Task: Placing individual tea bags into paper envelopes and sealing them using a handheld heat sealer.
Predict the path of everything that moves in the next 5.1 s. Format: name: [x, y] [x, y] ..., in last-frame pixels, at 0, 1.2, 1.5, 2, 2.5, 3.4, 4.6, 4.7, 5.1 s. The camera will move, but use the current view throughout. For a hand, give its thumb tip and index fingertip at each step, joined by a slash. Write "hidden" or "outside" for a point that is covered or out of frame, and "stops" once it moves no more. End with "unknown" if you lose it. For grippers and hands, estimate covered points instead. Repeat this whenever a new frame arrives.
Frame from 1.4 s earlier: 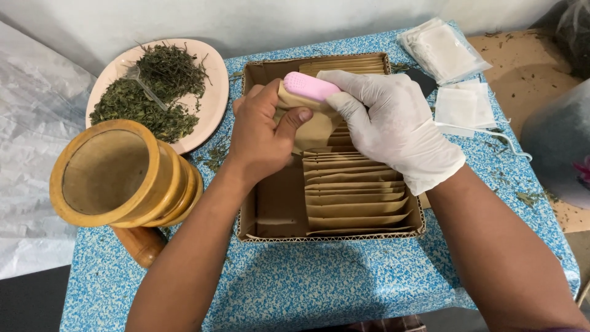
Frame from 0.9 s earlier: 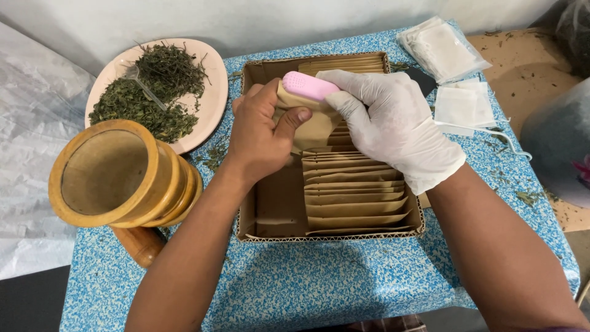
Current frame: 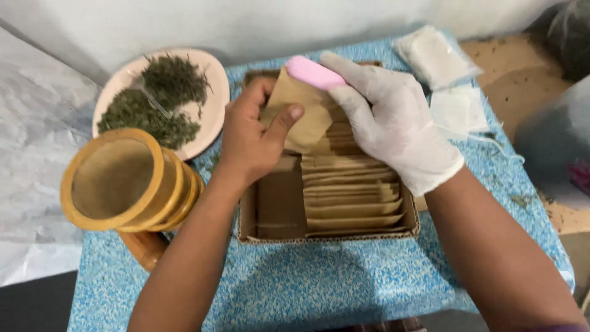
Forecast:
pink handheld heat sealer: [321, 76] [466, 50] [414, 77] [405, 91] [407, 108] [539, 165] hidden hidden [549, 222]
brown paper envelope: [302, 113] [368, 109] [356, 108] [340, 108] [341, 118] [333, 128] stops
left hand: [297, 104]/[287, 104] [365, 99]/[365, 97] [348, 104]/[348, 79] [298, 94]/[302, 79] [303, 113]/[310, 102] [464, 156]/[482, 118] [465, 151]/[470, 142] [426, 127]/[443, 94] [302, 131]/[309, 102]
right hand: [335, 86]/[328, 57] [408, 76]/[401, 58] [389, 104]/[394, 68] [395, 114]/[398, 89] [395, 128]/[404, 113] [472, 178]/[502, 128] [477, 168]/[493, 131] [447, 149]/[457, 110] [354, 122]/[346, 96]

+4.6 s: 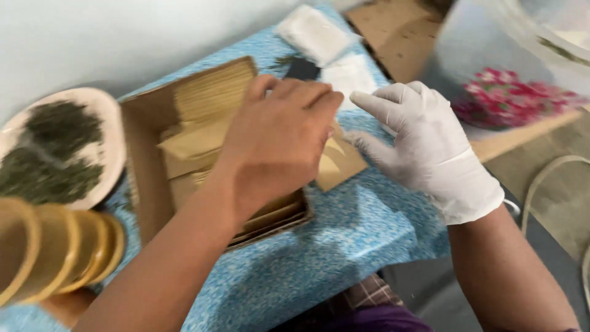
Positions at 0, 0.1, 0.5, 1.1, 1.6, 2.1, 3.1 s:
brown paper envelope: [197, 138] [200, 138] [208, 135] [227, 138] [231, 143] hidden hidden
left hand: [327, 126]/[332, 116] [273, 115]/[274, 80] [179, 147]/[180, 116] [191, 144]/[210, 131] [203, 156]/[215, 150] [220, 178]/[192, 107] [224, 209]/[190, 134]
right hand: [352, 136]/[354, 98] [314, 127]/[308, 89] [228, 124]/[208, 101] [253, 128]/[246, 124] [257, 133]/[250, 135] [214, 163]/[218, 106] [209, 184]/[204, 126]

